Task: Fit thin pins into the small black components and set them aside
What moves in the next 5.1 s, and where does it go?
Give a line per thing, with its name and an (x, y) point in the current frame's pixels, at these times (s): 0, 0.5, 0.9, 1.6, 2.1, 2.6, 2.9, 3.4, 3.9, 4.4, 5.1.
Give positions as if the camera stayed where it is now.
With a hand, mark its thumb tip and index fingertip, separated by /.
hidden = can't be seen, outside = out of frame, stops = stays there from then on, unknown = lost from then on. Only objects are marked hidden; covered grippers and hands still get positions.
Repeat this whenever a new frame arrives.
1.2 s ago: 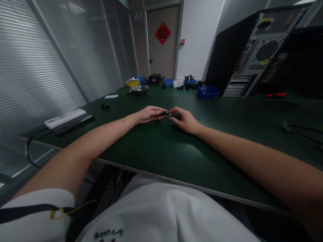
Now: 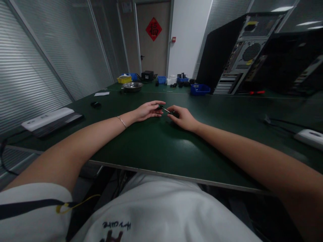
left hand: (159, 107)/(164, 105) (156, 106)/(158, 104) (159, 110)/(162, 107) (160, 110)/(162, 106) (160, 109)/(162, 107) (159, 110)/(160, 107) (160, 112)/(160, 107) (160, 112)/(157, 107) (161, 108)/(162, 105) stops

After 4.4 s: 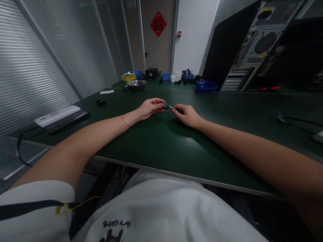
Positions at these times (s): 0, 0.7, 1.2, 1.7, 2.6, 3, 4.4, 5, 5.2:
left hand: (163, 106)/(164, 102) (163, 106)/(164, 104) (164, 108)/(166, 105) (161, 103)/(160, 100) (164, 107)/(168, 103) (163, 106)/(168, 106) (161, 107)/(164, 103) (163, 107)/(167, 102) (167, 110)/(171, 106)
right hand: (173, 111)/(172, 112) (172, 112)/(170, 112) (172, 113)/(171, 115) (173, 112)/(172, 113) (171, 111)/(170, 112) (171, 112)/(169, 113) (173, 123)/(168, 120) (173, 110)/(173, 109) (175, 109)/(173, 109)

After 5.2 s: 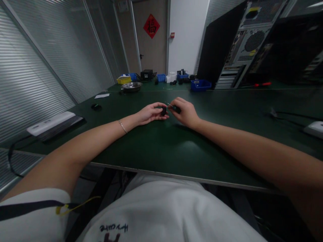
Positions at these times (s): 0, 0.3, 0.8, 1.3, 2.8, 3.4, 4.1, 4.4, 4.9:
small screwdriver with dark handle: (175, 108) (174, 111) (173, 112) (170, 111) (171, 112) (171, 111) (169, 116) stops
small black component: (164, 111) (165, 113) (164, 114) (164, 113) (165, 113) (164, 111) (94, 96) (95, 96) (114, 100)
left hand: (163, 111)/(166, 107) (165, 112)/(167, 108) (164, 111)/(169, 107) (164, 112)/(167, 107) (165, 113)/(168, 107) (164, 112)/(167, 107) (94, 95)/(95, 94) (95, 97)/(95, 94) unknown
right hand: (171, 110)/(169, 110) (172, 114)/(167, 111) (170, 115)/(165, 112) (168, 115)/(165, 110) (168, 117)/(166, 110) (166, 115)/(163, 109) (166, 121)/(162, 119) stops

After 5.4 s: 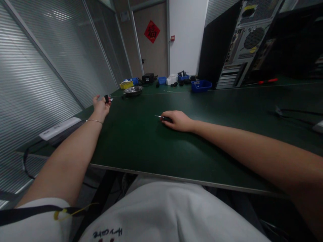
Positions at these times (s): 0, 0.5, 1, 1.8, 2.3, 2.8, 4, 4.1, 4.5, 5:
small screwdriver with dark handle: (166, 118) (173, 112) (172, 115) stops
small black component: (136, 107) (160, 111) (161, 113) (158, 112) (158, 113) (160, 114) (157, 112) (158, 113) (158, 113) (161, 112)
right hand: (165, 123)/(161, 122) (167, 113)/(170, 116) (167, 116)/(171, 119) (166, 115)/(168, 118) (166, 115)/(167, 117) (168, 117)/(168, 117) (167, 116)/(168, 119) stops

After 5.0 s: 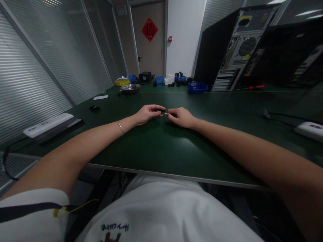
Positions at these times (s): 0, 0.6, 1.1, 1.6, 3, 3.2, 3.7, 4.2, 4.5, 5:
small black component: (161, 111) (160, 111) (161, 112) (161, 112) (161, 111) (159, 111) (160, 109) (155, 104) (159, 106) (159, 111)
left hand: (162, 115)/(165, 109) (162, 115)/(164, 110) (161, 115)/(164, 110) (160, 116)/(164, 111) (160, 114)/(162, 109) (161, 114)/(160, 110) (161, 113)/(162, 107) (158, 110)/(159, 105) (158, 108)/(161, 107) (160, 113)/(162, 112)

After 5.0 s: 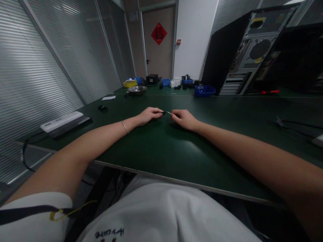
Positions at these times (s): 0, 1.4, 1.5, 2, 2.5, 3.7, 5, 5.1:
small black component: (163, 113) (166, 115) (166, 115) (138, 91) (103, 97) (147, 101) (164, 110) (164, 110)
left hand: (163, 116)/(166, 114) (164, 115)/(167, 113) (164, 114)/(167, 112) (136, 92)/(137, 91) (102, 95)/(102, 95) (146, 101)/(150, 97) (165, 113)/(166, 106) (165, 114)/(166, 108)

